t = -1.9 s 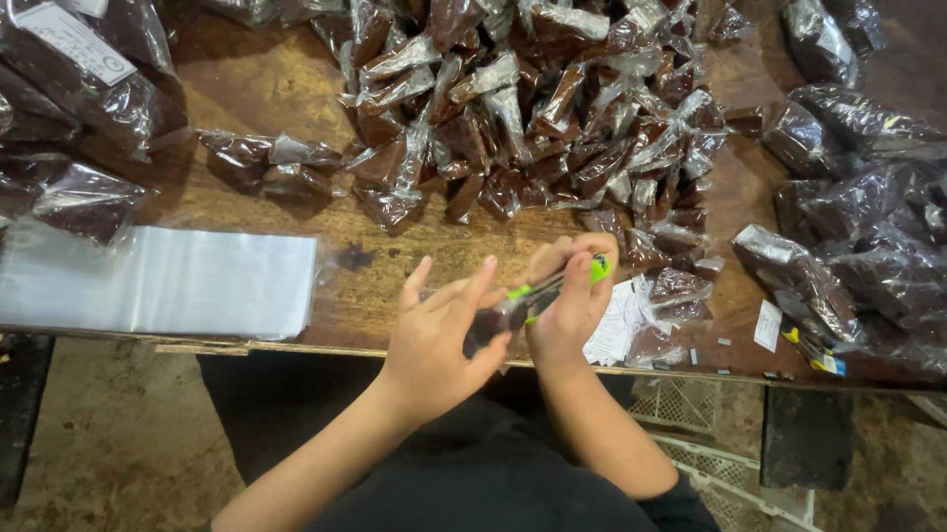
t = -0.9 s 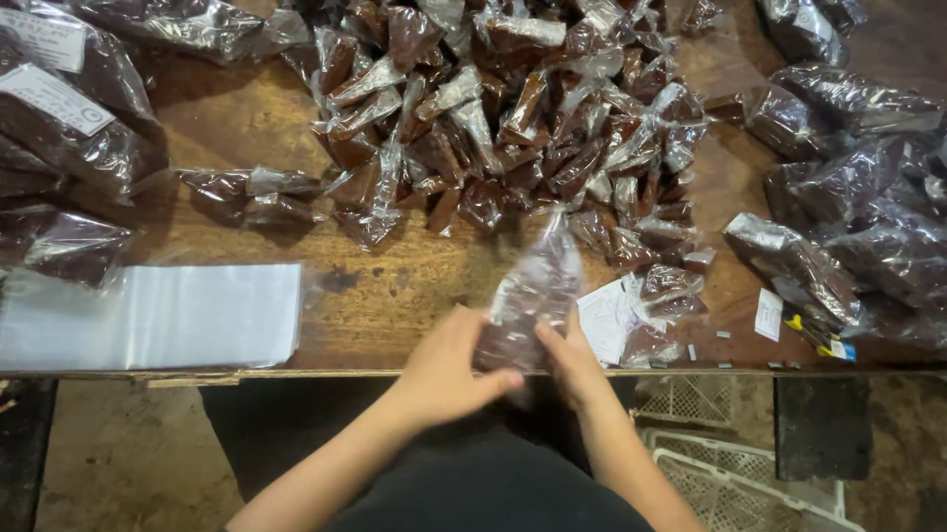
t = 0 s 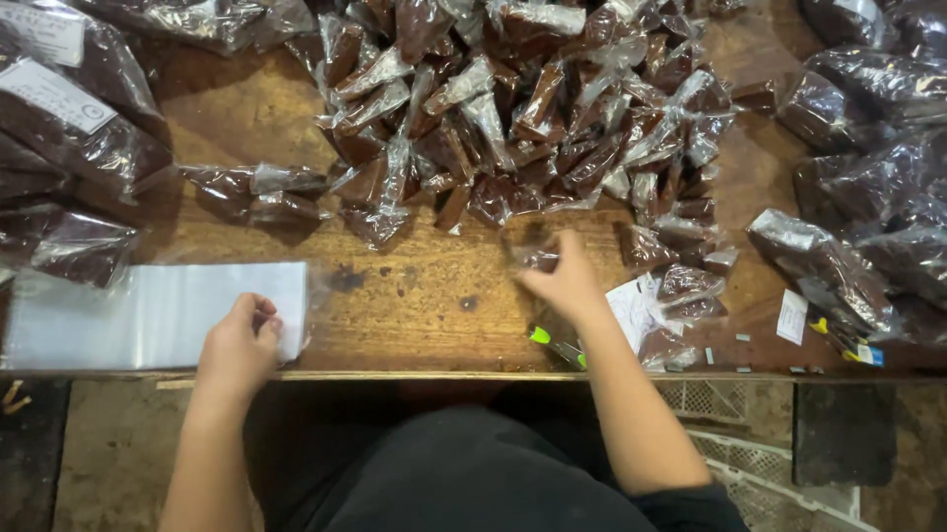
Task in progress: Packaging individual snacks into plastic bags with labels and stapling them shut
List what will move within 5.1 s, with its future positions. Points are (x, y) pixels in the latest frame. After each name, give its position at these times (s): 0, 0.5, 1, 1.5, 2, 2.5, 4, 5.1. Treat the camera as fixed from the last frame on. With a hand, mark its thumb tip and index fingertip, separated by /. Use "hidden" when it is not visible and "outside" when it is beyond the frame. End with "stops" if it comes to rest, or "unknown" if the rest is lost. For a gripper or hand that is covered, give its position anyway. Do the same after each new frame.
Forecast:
clear plastic bag: (163, 315) (180, 315) (246, 316) (296, 290) (362, 277) (361, 282) (356, 285) (358, 289)
wrapped brown snack: (642, 247) (640, 243) (552, 210) (485, 346) (437, 299) (428, 298) stops
left hand: (280, 329)/(272, 320) (300, 325)/(318, 288) (410, 336)/(420, 304) (427, 340)/(447, 282) (449, 339)/(463, 303) (439, 327)/(450, 304) stops
right hand: (529, 276)/(548, 245) (641, 255)/(654, 249) (541, 235)/(568, 196) (486, 327)/(472, 323) (457, 329)/(457, 332) (673, 229)/(688, 208) (685, 159)/(710, 145) (630, 190)/(649, 148)

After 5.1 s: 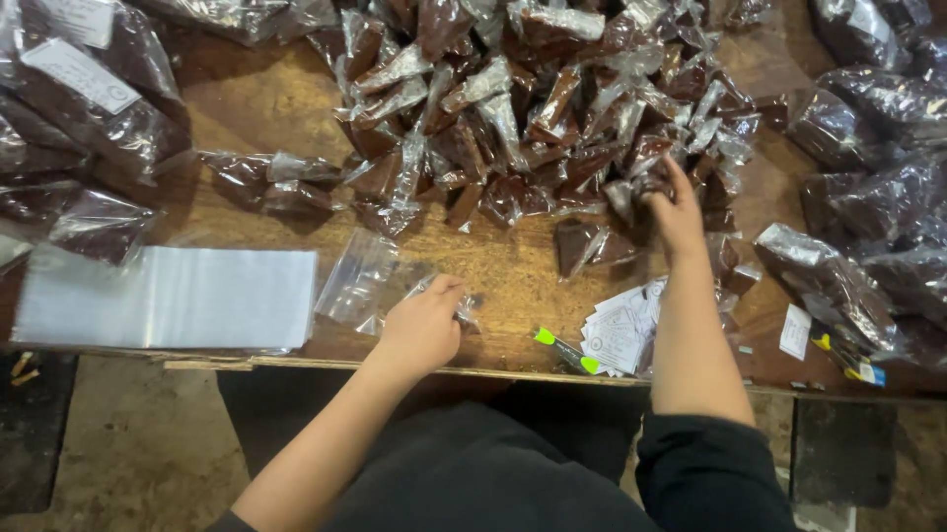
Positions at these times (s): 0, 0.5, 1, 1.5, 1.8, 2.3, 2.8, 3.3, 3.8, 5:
clear plastic bag: (370, 284) (370, 280) (382, 291) (378, 291) (371, 265) (369, 267) (357, 257) (384, 290) (384, 284) (416, 307)
wrapped brown snack: (633, 192) (496, 302) (497, 288) hidden hidden hidden hidden hidden hidden hidden
wrapped brown snack pair: (592, 247) (592, 247) (592, 247) (582, 248) (617, 250) (623, 257) (552, 298) (572, 289) (514, 310) (497, 263)
left hand: (448, 324)/(460, 298) (437, 335)/(444, 316) (473, 326)/(474, 296) (496, 288)/(460, 254) (468, 298)/(468, 283) (445, 324)/(458, 312) (399, 312)/(412, 282) (448, 371)/(469, 343) (442, 354)/(456, 321) (444, 243)/(430, 230)
right hand: (643, 199)/(663, 159) (516, 329)/(500, 277) (498, 299)/(514, 269) (573, 284)/(549, 246) (631, 238)/(645, 236) (631, 261)/(638, 245) (538, 308)/(552, 276) (565, 313)/(582, 258) (509, 330)/(509, 306) (491, 283)/(503, 241)

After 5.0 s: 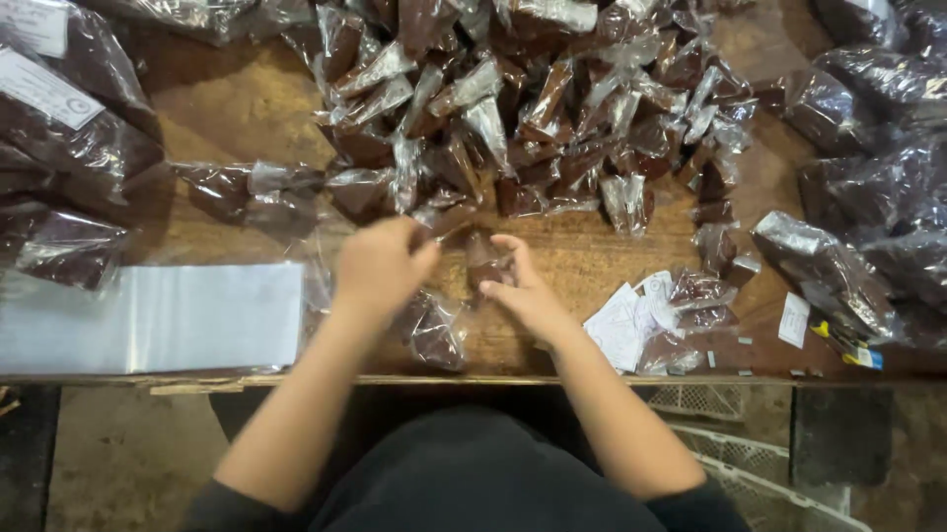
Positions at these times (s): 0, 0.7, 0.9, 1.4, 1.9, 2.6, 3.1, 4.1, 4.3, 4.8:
clear plastic bag: (407, 313) (377, 293) (389, 297) (390, 297) (396, 296) (395, 294) (392, 293) (340, 292) stops
white paper label: hidden hidden hidden hidden (624, 316) (606, 307) (492, 301) (343, 293) (343, 293) (360, 302)
wrapped brown snack pair: (488, 266) (512, 318) (491, 320) hidden hidden hidden hidden hidden hidden hidden
wrapped brown snack: (448, 222) (462, 225) (462, 225) (462, 225) (462, 225) (462, 225) (462, 225) (481, 218) (491, 228) (501, 289)
wrapped brown snack wedge: hidden hidden hidden hidden hidden (448, 184) (448, 184) (448, 184) (453, 187) (426, 262)
left hand: (432, 246)/(418, 233) (462, 339)/(468, 315) (469, 345)/(474, 307) (493, 351)/(505, 304) (436, 283)/(374, 231) (427, 271)/(368, 228) (353, 260)/(312, 219) (458, 248)/(442, 230) (466, 233)/(461, 226) (480, 326)/(477, 316)
right hand: (483, 286)/(494, 241) (535, 332)/(506, 291) (486, 339)/(490, 289) (475, 343)/(452, 318) (477, 350)/(467, 324) (620, 311)/(621, 296) (516, 305)/(513, 297) (490, 237)/(498, 195) (508, 237)/(505, 195) (505, 307)/(507, 252)

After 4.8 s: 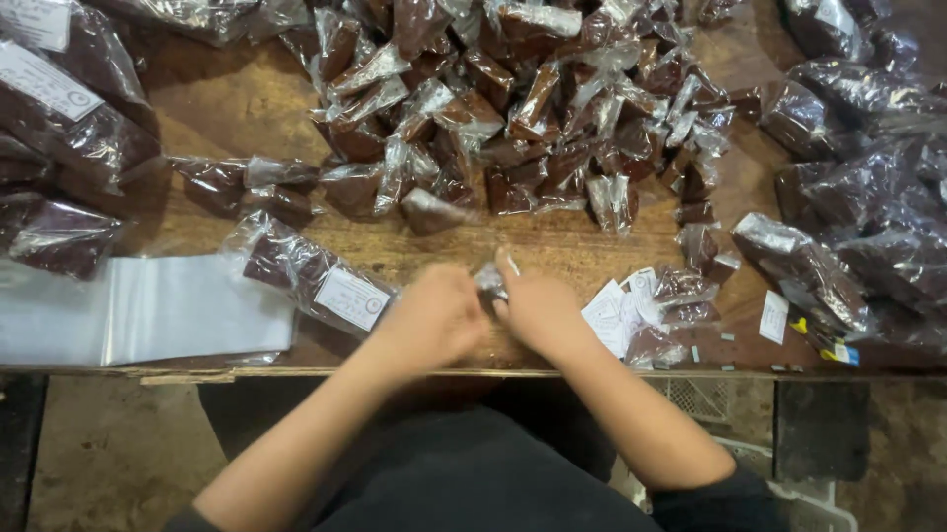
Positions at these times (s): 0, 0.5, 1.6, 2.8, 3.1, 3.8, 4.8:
green-tipped stapler: (555, 349) (555, 349) (555, 349) (555, 349) (555, 349) (594, 283) (812, 327)
clear plastic bag: (333, 287) (358, 287) (490, 332) (491, 382) (481, 368) (471, 365) (660, 287)
white paper label: (352, 297) (376, 299) (457, 350) hidden hidden hidden hidden
wrapped brown snack: (490, 284) (458, 337) hidden hidden hidden hidden hidden
left hand: (469, 320)/(467, 309) (426, 350)/(439, 305) (482, 313)/(483, 316) (521, 363)/(506, 359) (504, 351)/(491, 346) (491, 364)/(486, 319) (372, 310)/(377, 292)
right hand: (494, 303)/(496, 251) (450, 316)/(445, 320) (568, 298)/(593, 339) (559, 331)/(611, 285) (510, 327)/(511, 305) (565, 291)/(582, 285) (789, 278)/(738, 278)

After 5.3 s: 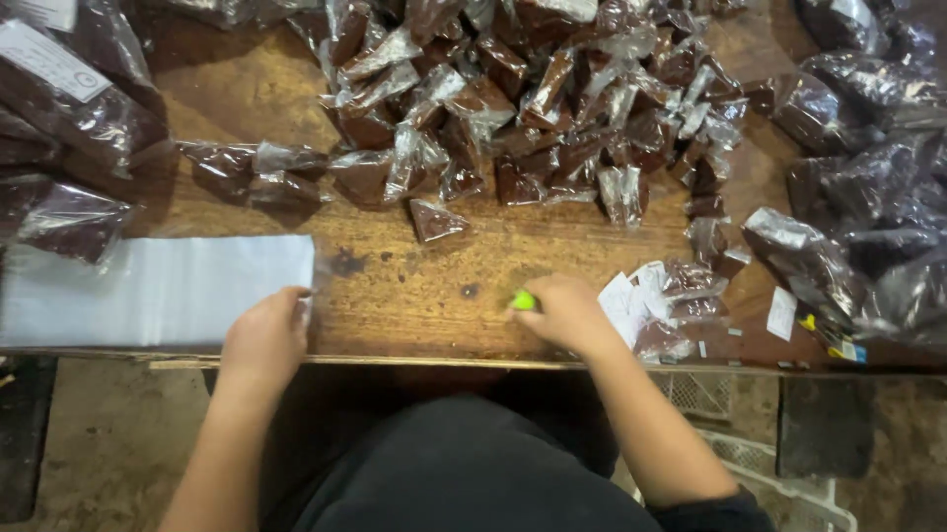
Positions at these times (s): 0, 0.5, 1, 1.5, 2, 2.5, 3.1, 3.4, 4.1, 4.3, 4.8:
green-tipped stapler: (533, 306) (539, 338) stops
clear plastic bag: (166, 291) (246, 295) (255, 282) (349, 251) (329, 266) (323, 268) (324, 268) (341, 272) (365, 274) (359, 268) (330, 254)
wrapped brown snack wedge: (436, 222) (436, 222) (425, 264) (436, 309) (373, 284) hidden hidden hidden hidden hidden hidden
wrapped brown snack: (519, 182) (481, 195) (436, 256) (440, 315) hidden hidden hidden hidden hidden hidden hidden
wrapped brown snack pair: hidden hidden (526, 201) (526, 201) (512, 192) (422, 205) (480, 275) (452, 298) (441, 271) hidden hidden
wrapped brown snack: hidden hidden hidden hidden hidden hidden (615, 268) (615, 268) (616, 263) (616, 262) (436, 173)
left hand: (300, 310)/(300, 298) (388, 315)/(388, 310) (384, 334)/(393, 278) (409, 324)/(423, 271) (408, 325)/(416, 291) (411, 322)/(415, 297) (410, 316)/(418, 293) (420, 333)/(436, 281) (467, 301)/(418, 239) (451, 293)/(425, 247) (428, 277)/(429, 267)
right hand: (518, 305)/(528, 291) (477, 215)/(493, 191) (425, 287)/(429, 253) (434, 288)/(434, 297) (524, 223)/(505, 196) (425, 236)/(414, 193) (472, 313)/(477, 250) (457, 327)/(448, 253) (547, 267)/(549, 248) (600, 278)/(620, 271) (467, 199)/(442, 172)

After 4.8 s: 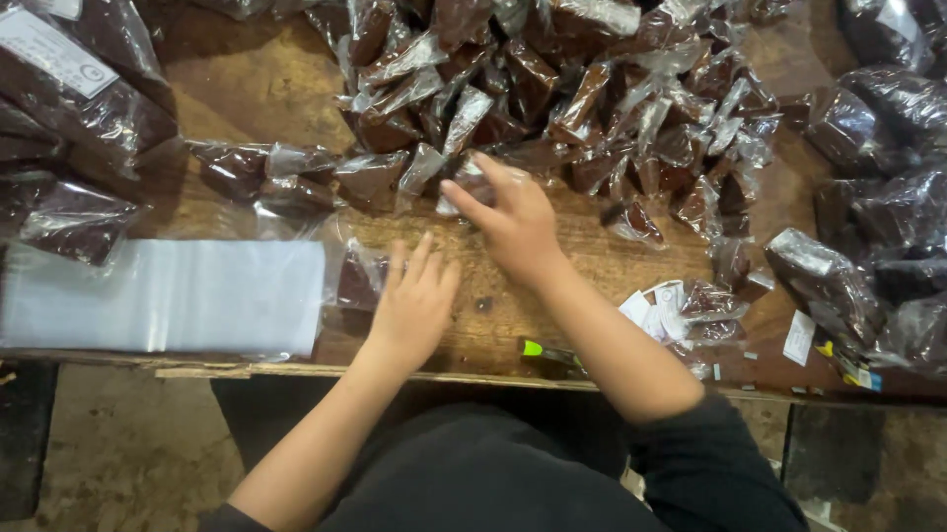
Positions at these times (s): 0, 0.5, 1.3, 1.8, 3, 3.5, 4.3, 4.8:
clear plastic bag: (355, 273) (344, 264) (387, 255) (417, 256) (393, 262) (394, 261) (407, 267) (443, 268)
wrapped brown snack: (466, 185) (485, 221) (483, 314) (504, 320) hidden hidden hidden hidden
wrapped brown snack: hidden hidden (502, 235) (502, 235) (477, 207) (496, 248) hidden hidden
left hand: (450, 288)/(451, 277) (410, 310)/(423, 277) (449, 350)/(464, 289) (471, 346)/(483, 292) (485, 337)/(487, 286) (477, 329)/(480, 276) (495, 343)/(515, 292) (411, 255)/(361, 207)
right hand: (494, 208)/(469, 179) (478, 262)/(484, 213) (471, 306)/(480, 314) (501, 316)/(508, 329) (482, 217)/(469, 198) (497, 274)/(496, 222) (489, 351)/(486, 316) (502, 296)/(499, 283)

